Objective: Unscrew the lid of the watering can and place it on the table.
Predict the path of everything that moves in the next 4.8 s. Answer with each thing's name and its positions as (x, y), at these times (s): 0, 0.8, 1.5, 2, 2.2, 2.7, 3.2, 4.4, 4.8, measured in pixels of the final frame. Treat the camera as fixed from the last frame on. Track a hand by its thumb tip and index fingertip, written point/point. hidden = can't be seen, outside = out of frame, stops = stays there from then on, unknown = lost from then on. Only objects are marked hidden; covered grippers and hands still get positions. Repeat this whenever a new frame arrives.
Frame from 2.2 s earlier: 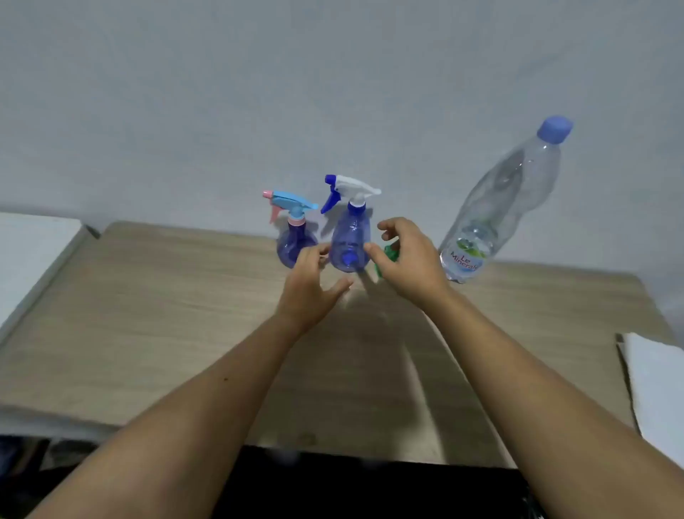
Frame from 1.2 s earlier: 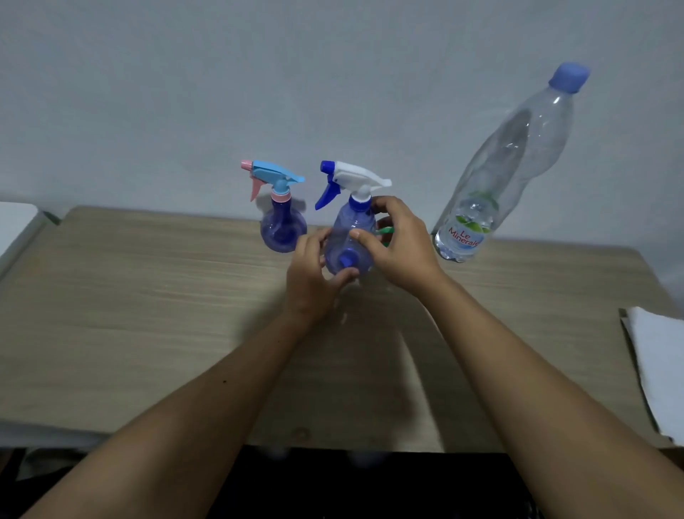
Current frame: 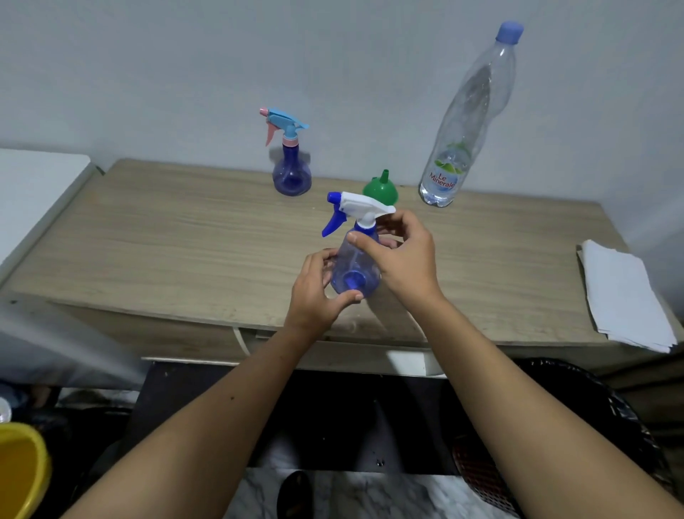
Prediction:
translucent blue spray bottle body: (357, 266) (356, 269) (356, 267) (354, 266) (353, 267) (356, 260) (355, 263) (355, 258) (349, 253)
white and blue spray head with tube: (358, 210) (367, 221) (365, 216) (367, 210) (362, 214) (412, 103) (422, 158) (392, 255) (391, 255)
right hand: (350, 235)/(375, 220) (356, 243)/(369, 217) (361, 240)/(371, 210) (361, 238)/(368, 209) (355, 235)/(366, 210) (398, 132)/(422, 114) (414, 181)/(438, 169) (388, 264)/(407, 263) (389, 229)/(404, 225)

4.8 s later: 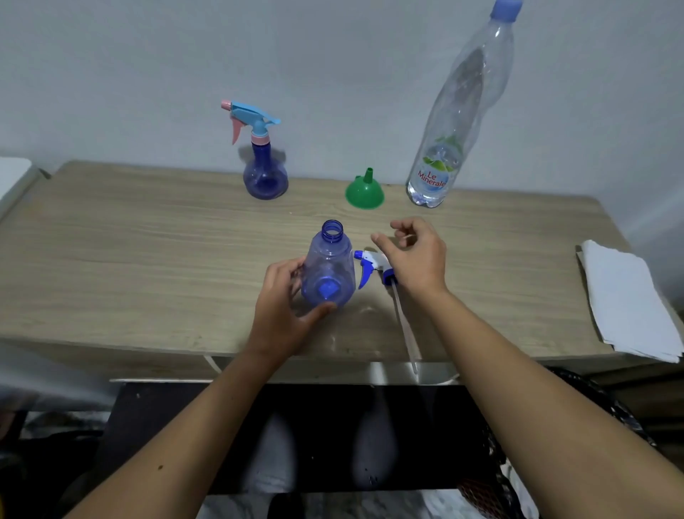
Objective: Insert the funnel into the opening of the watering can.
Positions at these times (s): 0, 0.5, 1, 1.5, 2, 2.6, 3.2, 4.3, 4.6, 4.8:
green funnel: (364, 190) (362, 189) (362, 182) (365, 172) (369, 185) (358, 190) (323, 201) (331, 203) stops
left hand: (335, 304)/(305, 262) (320, 298)/(297, 259) (322, 296)/(298, 257) (329, 300)/(300, 257) (333, 303)/(302, 258) (333, 302)/(300, 257) (333, 301)/(299, 257) (340, 309)/(291, 259) (391, 321)/(367, 298) (452, 285)/(423, 244)
right hand: (374, 237)/(391, 231) (349, 201)/(382, 183) (352, 202)/(374, 170) (362, 207)/(385, 153) (362, 226)/(384, 208) (361, 212)/(366, 206) (337, 224)/(337, 211) (361, 235)/(355, 204) (410, 223)/(421, 175) (449, 193)/(481, 138)

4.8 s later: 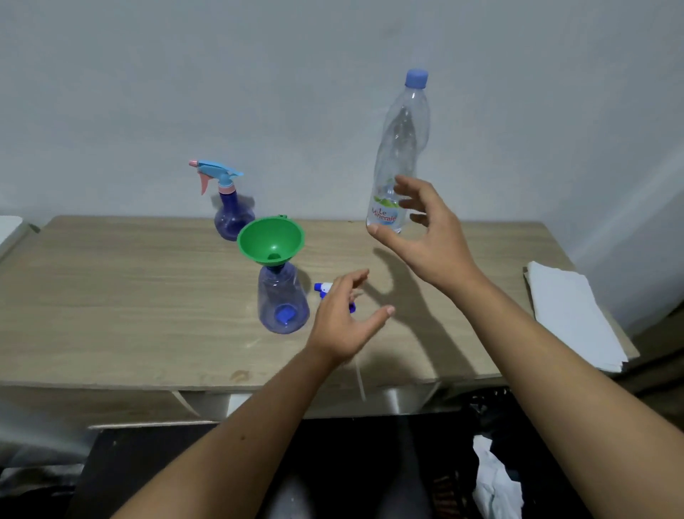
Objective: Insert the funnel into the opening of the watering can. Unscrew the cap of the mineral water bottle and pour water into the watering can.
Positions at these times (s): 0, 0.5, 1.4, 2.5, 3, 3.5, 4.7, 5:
clear mineral water bottle: (400, 155) (399, 150) (414, 170) (453, 278) (452, 280) (454, 280) (456, 277) (452, 274)
light blue bottle cap: (417, 79) (414, 80) (431, 87) (488, 192) (508, 194) (512, 193) (558, 167) (542, 272)
left hand: (392, 309)/(368, 274) (417, 209)/(372, 182) (430, 220)/(385, 196) (463, 344)/(417, 294) (464, 342)/(418, 287) (460, 342)/(420, 291) (467, 347)/(421, 288) (460, 347)/(419, 291)
right hand: (371, 228)/(396, 182) (396, 163)/(437, 126) (397, 167)/(437, 128) (486, 211)/(528, 177) (491, 193)/(493, 174) (481, 201)/(494, 176) (540, 186)/(547, 147) (526, 283)/(531, 257)

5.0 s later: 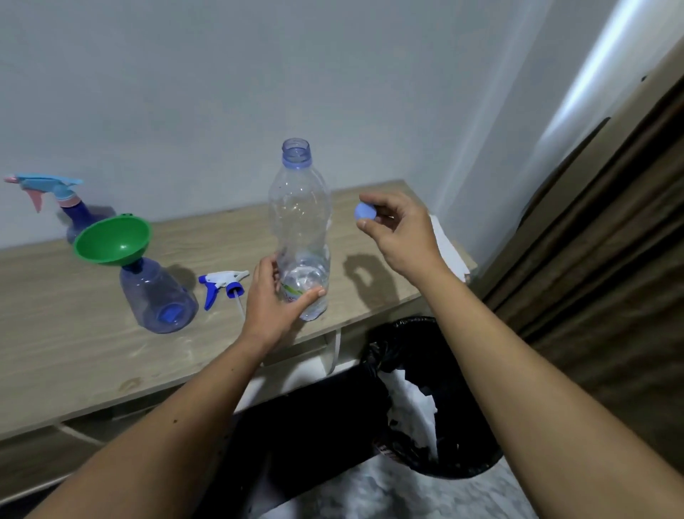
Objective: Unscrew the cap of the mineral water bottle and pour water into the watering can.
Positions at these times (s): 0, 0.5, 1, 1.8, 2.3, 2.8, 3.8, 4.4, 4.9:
clear mineral water bottle: (301, 230) (300, 220) (303, 222) (287, 227) (288, 223) (272, 223) (251, 214) (254, 203) (257, 203)
light blue bottle cap: (366, 212) (351, 297) stops
left hand: (326, 291)/(289, 254) (324, 290)/(286, 254) (326, 290)/(287, 252) (209, 312)/(169, 297) (176, 300)/(129, 274) (170, 304)/(138, 282) stops
right hand: (361, 224)/(362, 202) (345, 306)/(350, 289) (345, 278)/(352, 251) (262, 246)/(301, 203) (263, 244)/(303, 201) (245, 243)/(286, 192) (242, 240)/(214, 182) (250, 221)/(209, 176) (253, 221)/(211, 179)

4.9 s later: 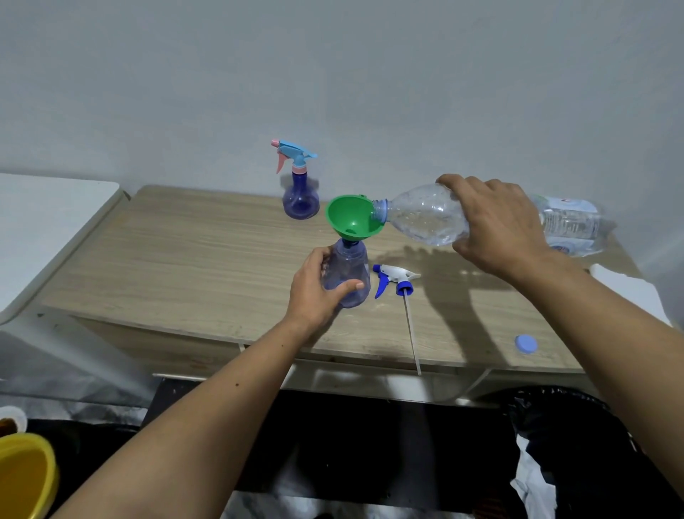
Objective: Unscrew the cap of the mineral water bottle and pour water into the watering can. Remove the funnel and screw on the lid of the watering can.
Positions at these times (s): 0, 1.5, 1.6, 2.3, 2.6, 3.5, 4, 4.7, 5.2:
green funnel: (355, 217) (355, 217) (355, 217) (355, 217) (355, 217) (355, 217) (355, 217) (352, 215) (372, 181)
clear mineral water bottle: (488, 219) (502, 212) (504, 211) (471, 216) (479, 216) (507, 220) (511, 211) stops
right hand: (468, 234)/(447, 184) (481, 227)/(454, 175) (481, 227)/(454, 175) (453, 242)/(456, 177) (459, 240)/(485, 179) (468, 237)/(527, 193) (485, 216)/(580, 171) (371, 237)/(372, 229) (395, 197)/(395, 192)

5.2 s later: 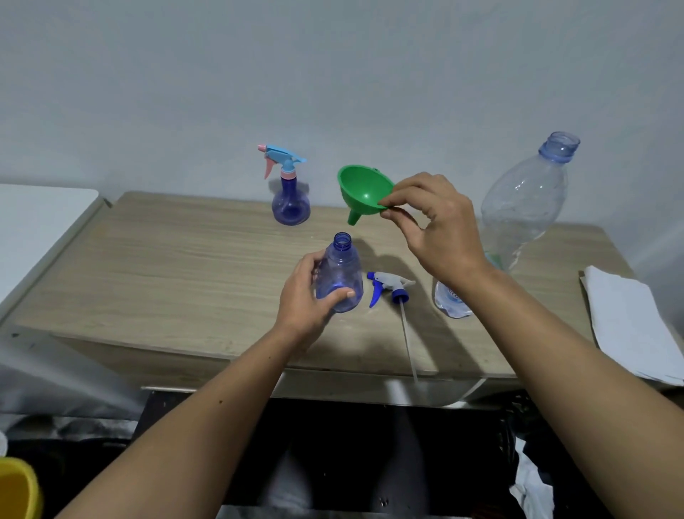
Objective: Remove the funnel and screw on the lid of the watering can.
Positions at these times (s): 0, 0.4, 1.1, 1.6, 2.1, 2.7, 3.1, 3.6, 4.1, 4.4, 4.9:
white and blue spray head with tube: (390, 284) (390, 284) (390, 284) (390, 284) (390, 284) (397, 250) (388, 144) (367, 134) (341, 229) (338, 234) (337, 224)
green funnel: (364, 192) (374, 222) (372, 255) (375, 260) (375, 260) (375, 260) (375, 260) (375, 260) (375, 260) (375, 260) hidden
right hand: (388, 207)/(388, 202) (398, 231)/(392, 226) (400, 261)/(394, 254) (392, 283)/(406, 263) (392, 288)/(402, 300) (404, 259)/(415, 262) (388, 179)/(400, 171) (366, 163)/(375, 153) (342, 250)/(349, 237) (339, 255)/(343, 243) (337, 258)/(341, 239)

